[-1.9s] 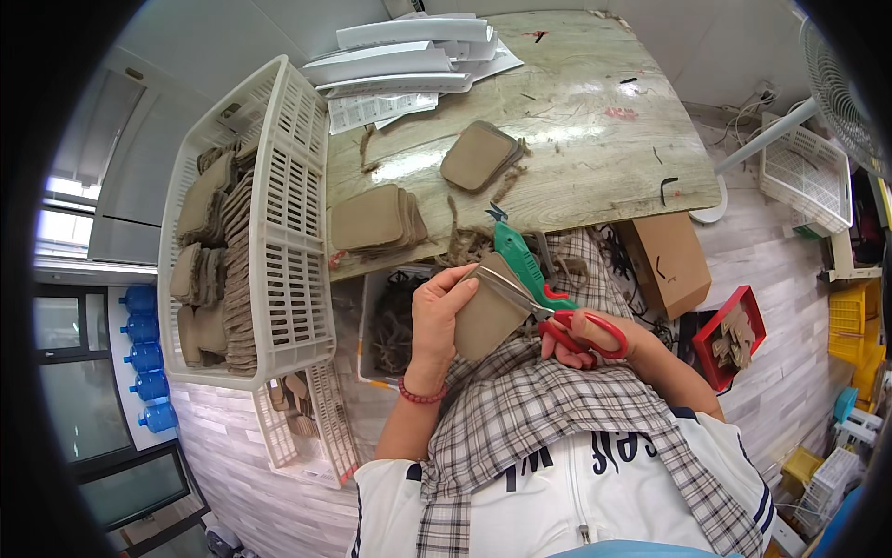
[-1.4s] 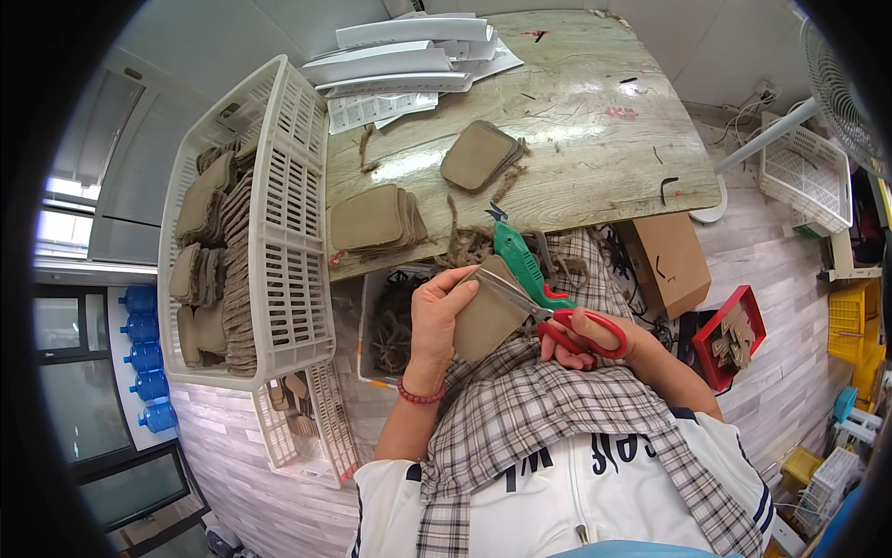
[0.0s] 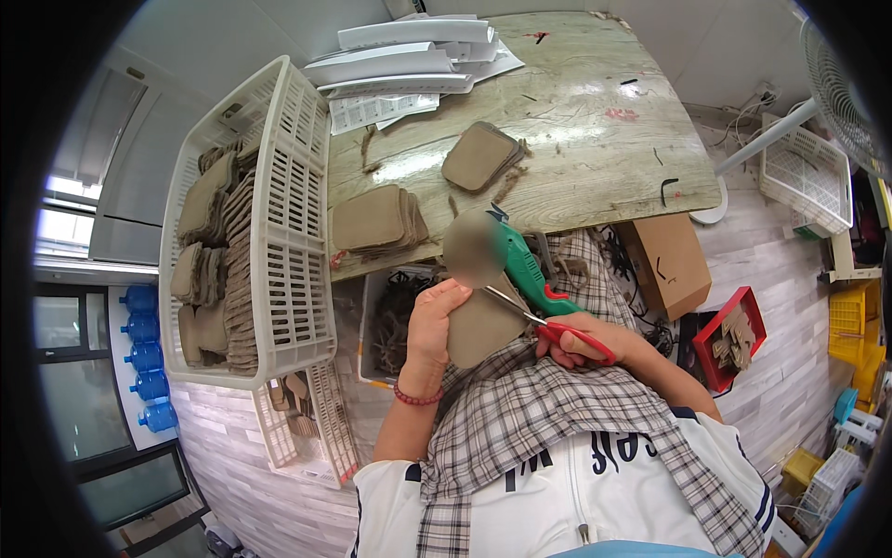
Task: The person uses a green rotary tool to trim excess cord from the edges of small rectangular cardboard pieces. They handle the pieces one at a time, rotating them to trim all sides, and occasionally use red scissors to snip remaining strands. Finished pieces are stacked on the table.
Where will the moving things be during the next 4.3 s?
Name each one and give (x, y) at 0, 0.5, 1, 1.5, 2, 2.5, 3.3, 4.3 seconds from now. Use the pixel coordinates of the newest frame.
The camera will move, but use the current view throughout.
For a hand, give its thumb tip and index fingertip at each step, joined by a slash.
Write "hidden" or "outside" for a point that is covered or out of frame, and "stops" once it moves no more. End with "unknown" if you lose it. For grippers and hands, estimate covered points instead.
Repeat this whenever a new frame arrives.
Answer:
right hand: (557, 337)/(549, 355) (567, 330)/(550, 352) (580, 322)/(551, 360) (581, 320)/(552, 360) (568, 330)/(545, 356) (581, 316)/(554, 352) (584, 310)/(555, 356) (577, 315)/(554, 357)

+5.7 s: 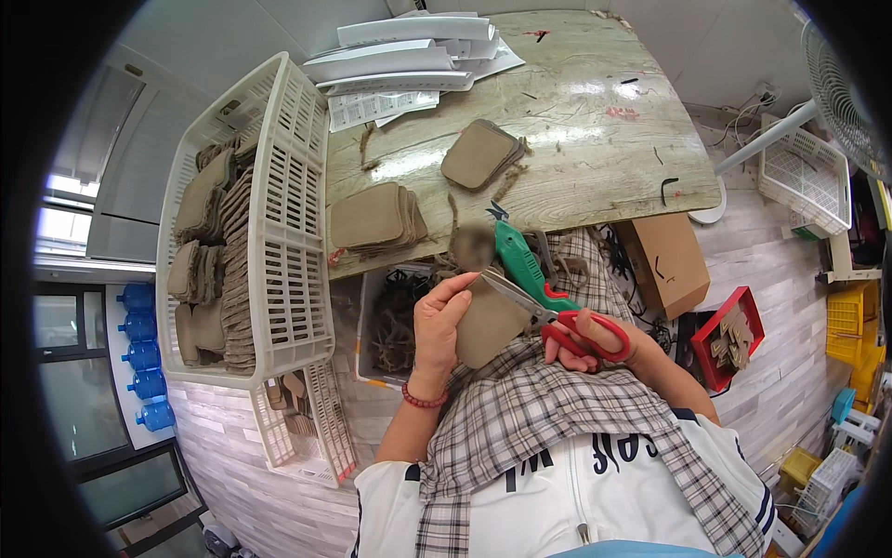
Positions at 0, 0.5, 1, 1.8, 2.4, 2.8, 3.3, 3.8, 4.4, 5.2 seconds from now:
red-handled scissors: (553, 317) (561, 282) (552, 320) (551, 318) (558, 283) (580, 209) (540, 253) (537, 272) (538, 275) (537, 280)
right hand: (581, 310)/(555, 361) (586, 294)/(549, 332) (571, 322)/(554, 359) (572, 318)/(554, 359) (571, 295)/(558, 321) (580, 230)/(603, 217) (547, 287)/(565, 239) (551, 303)/(564, 259) (551, 306)/(565, 262) (545, 314)/(560, 267)

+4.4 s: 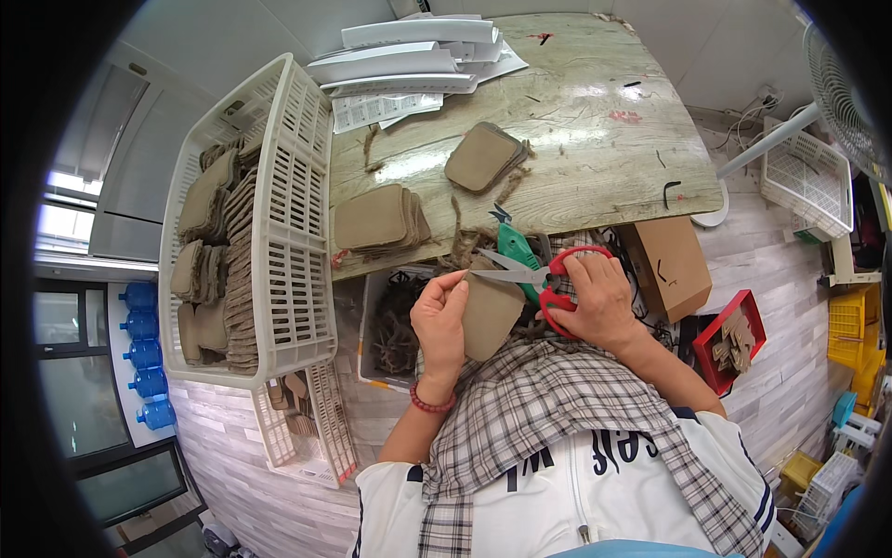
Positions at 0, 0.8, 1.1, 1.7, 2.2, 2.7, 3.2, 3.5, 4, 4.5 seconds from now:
red-handled scissors: (541, 278) (539, 282) (540, 282) (539, 283) (538, 283) (558, 257) (581, 167) stops
tan rounded rectangular piece: (489, 314) (486, 317) (487, 317) (488, 316) (490, 316) (488, 315) (504, 315) (507, 316) (509, 328) (508, 321)
left hand: (461, 282)/(466, 273) (459, 285)/(463, 275) (462, 285)/(466, 275) (460, 284)/(464, 275) (462, 285)/(466, 277) (459, 288)/(463, 283) (479, 285)/(483, 283) (490, 283)/(491, 280) (501, 289)/(503, 289) (491, 287)/(491, 285)

